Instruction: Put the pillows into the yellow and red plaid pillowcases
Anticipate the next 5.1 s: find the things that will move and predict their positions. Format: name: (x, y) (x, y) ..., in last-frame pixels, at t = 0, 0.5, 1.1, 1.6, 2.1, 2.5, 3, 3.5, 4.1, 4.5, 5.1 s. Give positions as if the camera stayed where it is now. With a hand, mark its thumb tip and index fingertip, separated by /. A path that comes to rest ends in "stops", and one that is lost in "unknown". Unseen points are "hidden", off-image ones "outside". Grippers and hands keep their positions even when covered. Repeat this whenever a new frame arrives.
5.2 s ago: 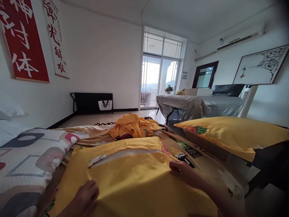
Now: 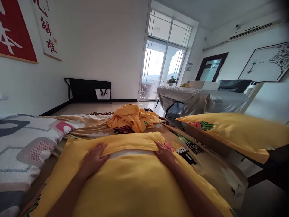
pillow in yellow zippered pillowcase: (129, 176) (126, 178) (132, 164) (126, 171) (125, 169) (128, 168) (119, 167) (116, 171) (117, 172) (121, 171) (120, 171)
left hand: (107, 154)/(107, 145) (85, 158)/(89, 148) (78, 130)/(84, 129) (83, 160)/(94, 149) (83, 154)/(92, 145) (90, 149)/(96, 146) (79, 148)/(83, 147) (79, 160)/(82, 157) (78, 161)/(80, 162) (80, 161)/(81, 162) (83, 158)/(82, 161)
right hand: (154, 150)/(154, 141) (164, 151)/(163, 145) (175, 125)/(174, 118) (165, 152)/(159, 141) unknown

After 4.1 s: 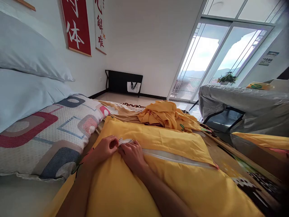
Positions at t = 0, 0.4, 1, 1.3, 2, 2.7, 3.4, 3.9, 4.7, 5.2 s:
left hand: (116, 145)/(118, 146) (118, 146)/(118, 147) (120, 144)/(119, 146) (120, 144)/(120, 146) (120, 142)/(119, 144) (121, 142)/(120, 144) (119, 142)/(121, 141) (121, 144)/(123, 142) (121, 140)/(120, 142) (120, 140)/(119, 142)
right hand: (119, 149)/(121, 151) (121, 147)/(121, 150) (123, 146)/(122, 147) (124, 146)/(123, 147) (125, 143)/(124, 144) (122, 145)/(121, 148) (127, 142)/(125, 145) (136, 144)/(136, 146) (133, 152)/(132, 154) (151, 149)/(154, 156)

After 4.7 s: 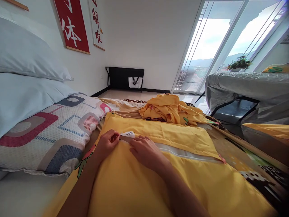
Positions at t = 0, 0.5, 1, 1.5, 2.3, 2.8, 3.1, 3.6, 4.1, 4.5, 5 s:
pillow in yellow zippered pillowcase: (156, 170) (154, 169) (152, 168) (150, 164) (149, 161) (148, 161) (147, 161) (147, 162) (147, 163) (149, 161) (164, 166)
left hand: (119, 136)/(119, 139) (119, 136)/(119, 138) (119, 136)/(118, 139) (118, 138)/(118, 139) (116, 138)/(118, 141) (114, 138)/(116, 141) (113, 137)/(114, 141) (116, 137)/(116, 141) (116, 137)/(116, 141) (116, 138)/(116, 141) (138, 149)/(145, 148)
right hand: (132, 148)/(131, 150) (150, 145)/(154, 151) (122, 144)/(117, 143) (121, 139)/(121, 142) (122, 138)/(121, 141) (125, 137)/(124, 141) (131, 138)/(131, 143) (143, 141)/(139, 142) (154, 140)/(152, 145) (168, 142)/(166, 146) (173, 145)/(170, 149)

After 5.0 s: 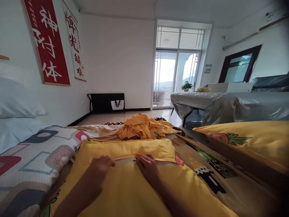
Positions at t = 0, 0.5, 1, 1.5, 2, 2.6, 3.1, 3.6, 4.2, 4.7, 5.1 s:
pillow in yellow zippered pillowcase: (129, 181) (133, 183) (129, 184) (123, 184) (122, 185) (121, 182) stops
left hand: (104, 170)/(111, 167) (136, 159)/(138, 163) (134, 158)/(136, 161) (147, 162)/(153, 159) (150, 169)/(159, 165) (155, 175)/(160, 166) (155, 175)/(159, 167) stops
right hand: (138, 160)/(136, 164) (139, 162)/(138, 167) (146, 160)/(146, 165) (157, 160)/(157, 163) (164, 161)/(164, 164) (172, 161)/(173, 163) (177, 161)/(178, 164) (180, 158)/(183, 163) (179, 165)/(180, 167) (181, 164)/(183, 166) (179, 162)/(182, 167)

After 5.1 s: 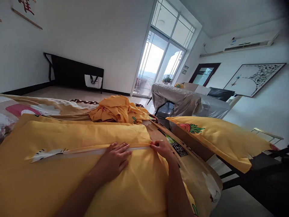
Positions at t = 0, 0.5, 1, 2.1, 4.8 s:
pillow in yellow zippered pillowcase: (89, 171) (88, 171) (90, 170) (92, 172) (101, 161)
left hand: (128, 160)/(134, 153) (128, 160)/(134, 153) (127, 159)/(133, 153) (102, 144)/(99, 150) unknown

